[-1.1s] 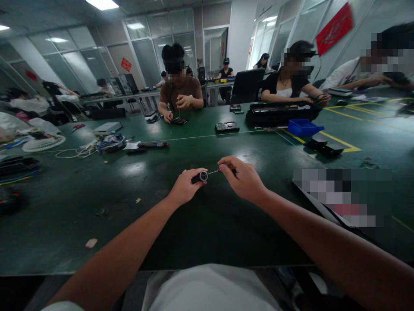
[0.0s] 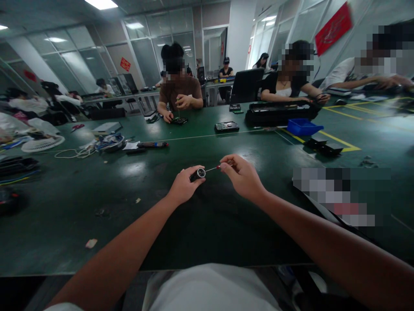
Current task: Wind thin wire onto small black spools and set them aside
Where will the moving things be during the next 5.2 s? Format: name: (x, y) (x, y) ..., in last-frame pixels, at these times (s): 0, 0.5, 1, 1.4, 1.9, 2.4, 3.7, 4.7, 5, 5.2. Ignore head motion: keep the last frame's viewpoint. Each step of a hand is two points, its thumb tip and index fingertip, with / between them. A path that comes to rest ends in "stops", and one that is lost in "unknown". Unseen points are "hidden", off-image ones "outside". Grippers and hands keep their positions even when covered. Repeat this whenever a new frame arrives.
black cylinder with silver rim: (198, 175) (199, 175) (199, 175) (199, 176) (199, 176) (199, 177) (200, 180) (203, 193) stops
small black round insert: (202, 173) (204, 174) (203, 173) (203, 174) (204, 175) (204, 175) (209, 196) (208, 192) stops
left hand: (204, 179)/(205, 168) (204, 179)/(207, 168) (204, 180)/(207, 169) (204, 181)/(206, 169) (205, 182)/(206, 170) (205, 182)/(207, 170) (208, 184)/(208, 174) (213, 198)/(211, 192) stops

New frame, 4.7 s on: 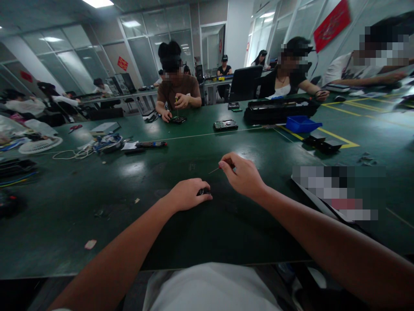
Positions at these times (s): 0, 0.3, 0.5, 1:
black cylinder with silver rim: (202, 192) (202, 192) (202, 192) (197, 182)
small black round insert: (207, 191) (206, 191) (207, 192) (201, 181)
left hand: (212, 197)/(210, 191) (210, 198)/(208, 192) (211, 199)/(209, 192) (207, 184)/(205, 182)

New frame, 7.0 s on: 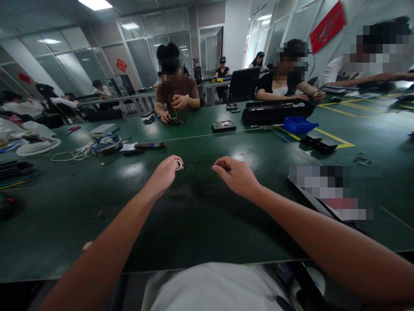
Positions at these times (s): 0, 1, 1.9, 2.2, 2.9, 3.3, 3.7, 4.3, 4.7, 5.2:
black cylinder with silver rim: (177, 165) (194, 175) stops
small black round insert: (178, 164) (197, 173) stops
left hand: (177, 164)/(182, 166) (197, 179)/(199, 168) stops
right hand: (214, 167)/(215, 168) (215, 166)/(213, 165) (214, 171)/(215, 170) (214, 168)/(212, 172) (216, 169)/(211, 164) (216, 169)/(212, 165) (222, 156)/(220, 162) (217, 160)/(216, 164) (214, 170)/(211, 170) (217, 170)/(210, 163)

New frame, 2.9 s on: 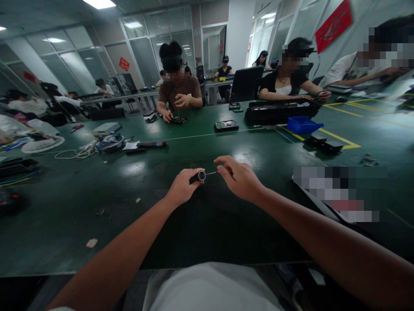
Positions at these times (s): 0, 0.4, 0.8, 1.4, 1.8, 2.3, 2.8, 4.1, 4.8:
right hand: (219, 168)/(214, 163) (220, 169)/(215, 164) (225, 156)/(223, 161) (220, 160)/(219, 164) (217, 170)/(214, 169) (220, 170)/(213, 163) (218, 171)/(215, 165) (219, 168)/(217, 164) (225, 157)/(223, 163)

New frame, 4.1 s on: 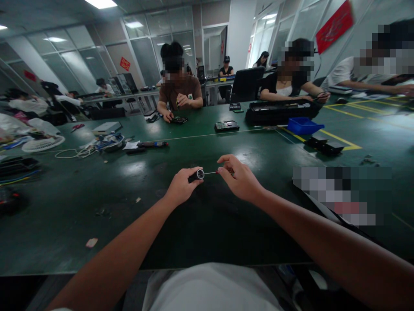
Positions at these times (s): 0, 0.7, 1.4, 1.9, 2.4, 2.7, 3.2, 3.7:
small black round insert: (201, 174) (201, 173) (202, 174) (206, 180) (210, 186) (210, 186) hidden hidden
left hand: (200, 180)/(203, 168) (200, 179)/(203, 167) (202, 181)/(204, 169) (201, 180)/(203, 169) (198, 173)/(196, 162) (206, 181)/(206, 178) (213, 189)/(215, 185) (213, 189)/(215, 187)
right hand: (220, 168)/(217, 164) (225, 158)/(223, 163) (220, 167)/(219, 169) stops

